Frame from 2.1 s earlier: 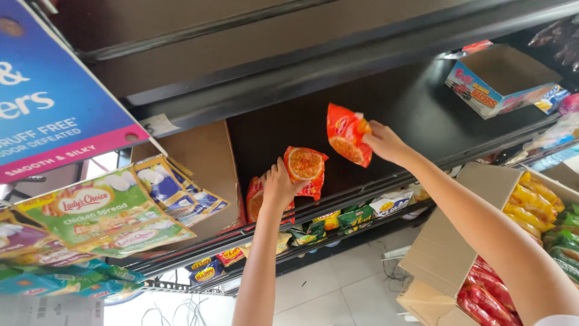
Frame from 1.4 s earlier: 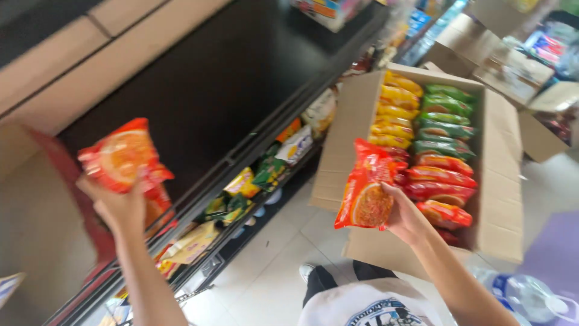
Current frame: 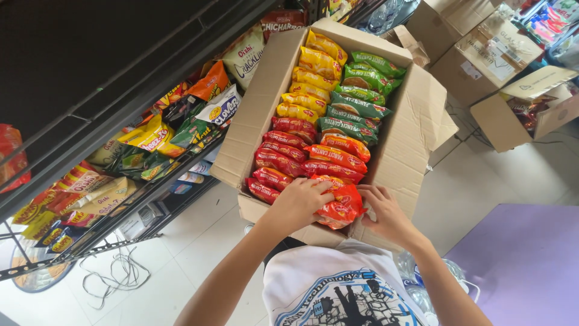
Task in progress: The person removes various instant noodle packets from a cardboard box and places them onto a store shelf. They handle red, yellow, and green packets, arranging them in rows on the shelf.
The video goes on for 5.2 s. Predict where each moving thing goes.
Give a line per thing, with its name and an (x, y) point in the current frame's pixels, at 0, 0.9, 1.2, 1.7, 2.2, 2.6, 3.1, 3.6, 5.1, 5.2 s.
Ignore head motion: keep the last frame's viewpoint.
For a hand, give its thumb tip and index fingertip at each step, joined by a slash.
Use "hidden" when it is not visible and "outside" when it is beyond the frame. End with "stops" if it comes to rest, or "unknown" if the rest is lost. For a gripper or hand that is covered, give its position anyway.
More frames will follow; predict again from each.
red-orange instant noodle packet: hidden (319, 215) (325, 212) (325, 201) (325, 193) (340, 197) (341, 219) stops
red-orange instant noodle packet: (340, 204) (320, 253) (281, 248) (282, 246) (322, 233) (335, 221) (327, 228) (322, 236) stops
left hand: (324, 221)/(332, 198) (311, 260)/(317, 241) (278, 260)/(274, 237) (278, 256)/(272, 234) (309, 239)/(318, 216) (324, 225)/(336, 199) (332, 220)/(326, 184) (352, 207)/(348, 177) (128, 285)/(126, 276) (102, 297)/(100, 288)
right hand: (363, 219)/(355, 193) (338, 234)/(330, 208) (341, 235)/(344, 195) (338, 218)/(338, 186) (350, 205)/(334, 179) (350, 212)/(337, 180) (337, 232)/(335, 203) (335, 143)/(348, 115) (130, 237)/(121, 222) (81, 255)/(70, 242)

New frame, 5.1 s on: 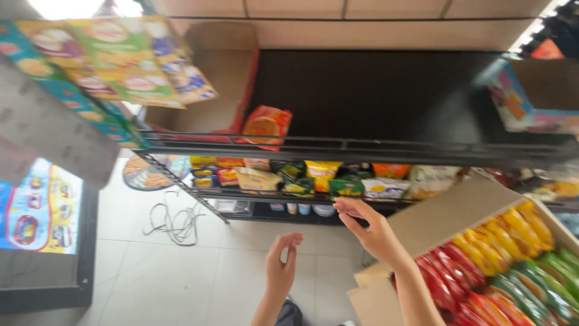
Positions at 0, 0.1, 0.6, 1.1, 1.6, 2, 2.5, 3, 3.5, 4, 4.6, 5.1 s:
red-orange instant noodle packet: (268, 127) (268, 127) (266, 118) (276, 97) (317, 214) (421, 302) outside outside outside outside outside outside
left hand: (292, 243)/(298, 236) (272, 236)/(277, 229) (218, 223)/(224, 214) (229, 220)/(235, 214) (305, 217)/(301, 200) (402, 300)/(398, 268) outside/(463, 306) outside/(512, 325) outside outside (476, 320)/(503, 320) outside
right hand: (342, 217)/(338, 201) (314, 203)/(308, 188) (268, 120)/(297, 106) (276, 101)/(292, 91) (327, 246)/(342, 224) (421, 319)/(442, 285) outside outside outside outside outside outside

